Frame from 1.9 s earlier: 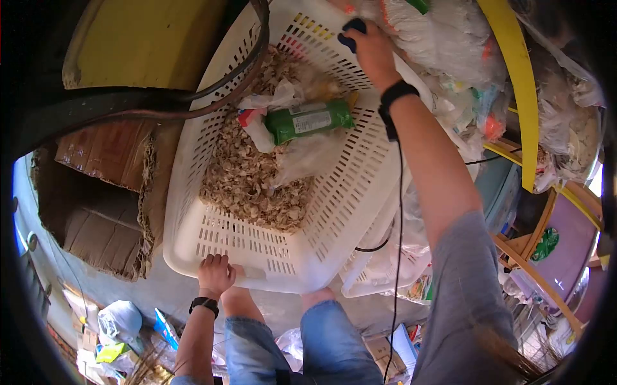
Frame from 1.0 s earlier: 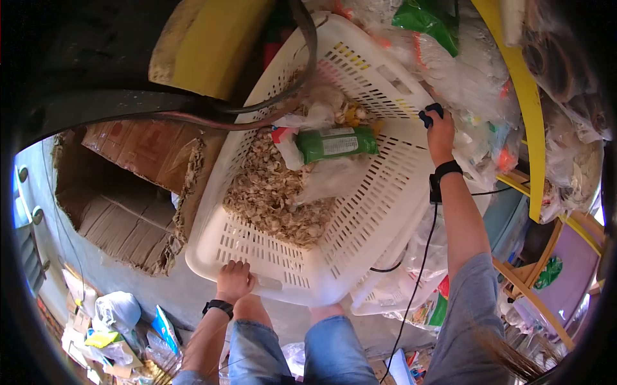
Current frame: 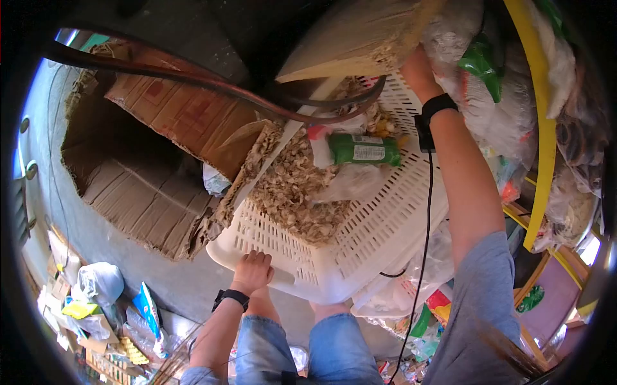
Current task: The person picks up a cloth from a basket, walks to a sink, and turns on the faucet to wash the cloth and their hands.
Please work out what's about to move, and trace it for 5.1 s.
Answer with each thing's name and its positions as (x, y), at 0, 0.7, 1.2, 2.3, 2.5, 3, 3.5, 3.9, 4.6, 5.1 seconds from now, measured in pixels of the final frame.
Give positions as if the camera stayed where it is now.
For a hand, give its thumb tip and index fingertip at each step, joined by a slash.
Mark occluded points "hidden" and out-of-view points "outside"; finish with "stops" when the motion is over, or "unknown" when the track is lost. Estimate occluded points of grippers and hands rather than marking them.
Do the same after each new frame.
dark blue cloth: (394, 54) (360, 71) (326, 90) (213, 248) (239, 246) (312, 240) (318, 265) (327, 276) (365, 307) (395, 287)
left hand: (270, 267)/(265, 263) (269, 268)/(264, 261) (270, 268)/(264, 262) (271, 263)/(270, 251) (270, 269)/(269, 260) (270, 267)/(265, 262) (272, 266)/(277, 255) (319, 280)/(324, 272) (360, 308)/(365, 299) (390, 295)/(390, 287)
right hand: (404, 57)/(393, 47) (353, 64)/(357, 57) (329, 95)/(316, 77) (223, 262)/(210, 252) (243, 253)/(233, 242) (322, 238)/(306, 232) (319, 265)/(320, 252) (319, 286)/(319, 275) (361, 313)/(371, 303) (389, 297)/(398, 291)

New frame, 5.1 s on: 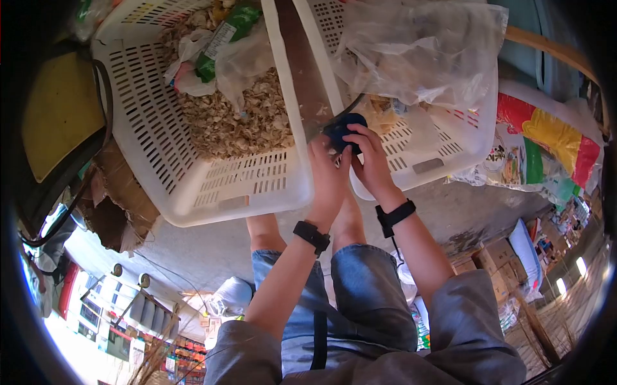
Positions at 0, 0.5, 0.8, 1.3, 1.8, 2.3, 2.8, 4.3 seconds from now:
dark blue cloth: (344, 133) (352, 149) (359, 172) (364, 185) (353, 172) (377, 184) (411, 185) (358, 157)
left hand: (345, 151)/(330, 138) (355, 164)/(342, 150) (360, 186)/(349, 173) (360, 199)/(351, 186) (359, 191)/(353, 178) (369, 201)/(376, 192) (401, 219)/(402, 201) (361, 206)/(367, 186)
right hand: (353, 154)/(349, 137) (360, 167)/(362, 159) (364, 187)/(368, 181) (373, 202)/(376, 184) (362, 188)/(368, 163) (389, 193)/(385, 183) (420, 194)/(414, 182) (363, 153)/(357, 155)

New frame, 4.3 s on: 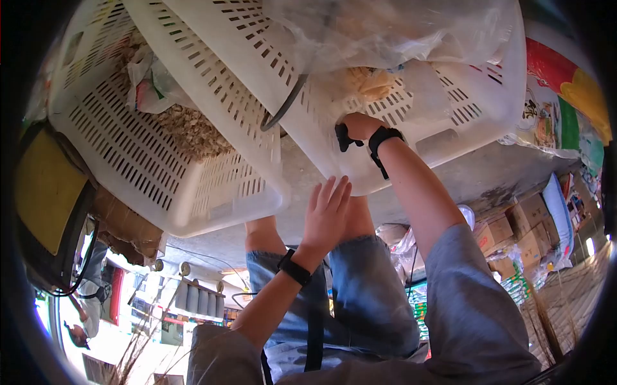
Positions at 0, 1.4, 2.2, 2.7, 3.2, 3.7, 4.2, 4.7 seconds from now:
dark blue cloth: (345, 137) (352, 182) (346, 194) (409, 177) (494, 138) (453, 160) (505, 125) (484, 99)
left hand: (344, 209)/(348, 184) (334, 209)/(342, 197) (343, 229)/(342, 213) (370, 227)/(373, 213) (413, 207)/(409, 190) (454, 181)/(450, 164) (463, 164)/(457, 148) (460, 154)/(456, 135)
right hand: (350, 131)/(345, 134) (358, 184)/(348, 171) (348, 204)/(346, 181) (417, 190)/(405, 179) (495, 153)/(489, 139) (462, 163)/(451, 149) (511, 127)/(505, 120) (491, 108)/(488, 103)

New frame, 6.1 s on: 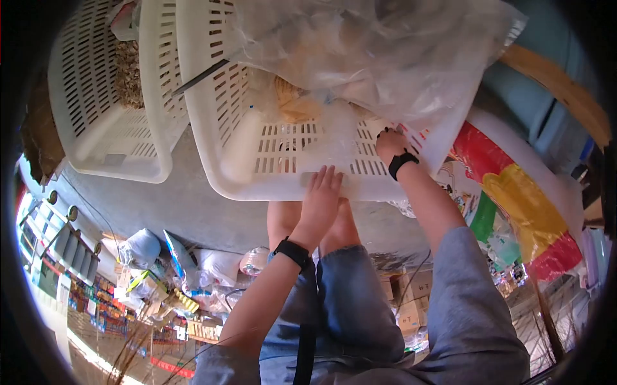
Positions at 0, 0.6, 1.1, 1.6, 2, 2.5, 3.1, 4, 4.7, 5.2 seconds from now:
dark blue cloth: (384, 133) (408, 195) (357, 203) (387, 148) (404, 163) (338, 199) (432, 205) (475, 86) outside hidden
left hand: (344, 199)/(339, 173) (344, 199)/(338, 176) (319, 202)/(325, 185) (287, 206)/(278, 182) (287, 207)/(278, 183) (286, 207)/(279, 183) (288, 207)/(281, 183) (293, 214)/(279, 184) (245, 155)/(199, 115) (233, 160)/(200, 115)
right hand: (382, 144)/(384, 142) (410, 199)/(406, 191) (367, 206)/(357, 187) (389, 144)/(386, 140) (405, 174)/(405, 171) (346, 212)/(339, 191) (429, 221)/(442, 202) (475, 88)/(492, 75) outside unknown

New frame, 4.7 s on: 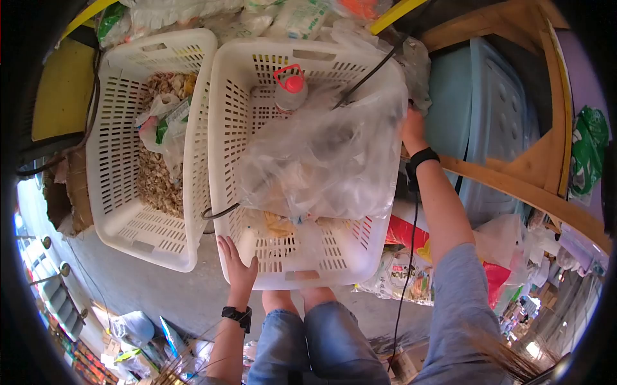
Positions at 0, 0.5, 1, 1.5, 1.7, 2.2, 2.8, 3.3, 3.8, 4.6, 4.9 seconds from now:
dark blue cloth: (410, 104) (398, 78) (383, 64) (397, 88) (387, 73) (308, 53) (224, 56) (329, 58) (232, 55) (212, 192) (212, 231)
left hand: (252, 259)/(226, 235) (246, 261)/(227, 235) (248, 259)/(230, 234) (243, 259)/(222, 235) (242, 260)/(221, 235) (239, 261)/(220, 235) (237, 262)/(219, 235) (235, 261)/(217, 235) (235, 259)/(218, 234) (228, 247)/(221, 231) (228, 265)/(220, 252)
right hand: (402, 114)/(403, 103) (400, 78)/(400, 64) (388, 69)/(382, 52) (405, 98)/(396, 79) (398, 86)/(390, 62) (309, 61)/(308, 41) (237, 62)/(220, 49) (341, 65)/(325, 49) (237, 58)/(230, 39) (221, 200)/(208, 186) (221, 241)/(206, 227)

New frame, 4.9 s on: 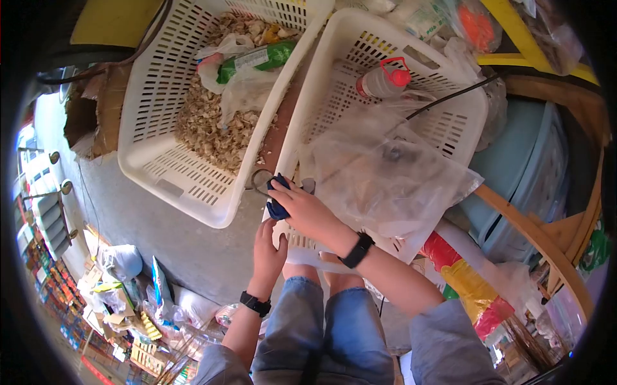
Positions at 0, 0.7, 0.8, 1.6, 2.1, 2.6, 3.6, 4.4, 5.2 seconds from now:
dark blue cloth: (279, 197) outside outside outside (134, 370) (89, 324) hidden hidden hidden
left hand: (281, 237)/(276, 220) outside outside outside (123, 367)/(123, 360) (86, 326)/(84, 319) unknown
right hand: (286, 210)/(274, 191) outside outside outside outside/(196, 384) (80, 318)/(78, 304) unknown

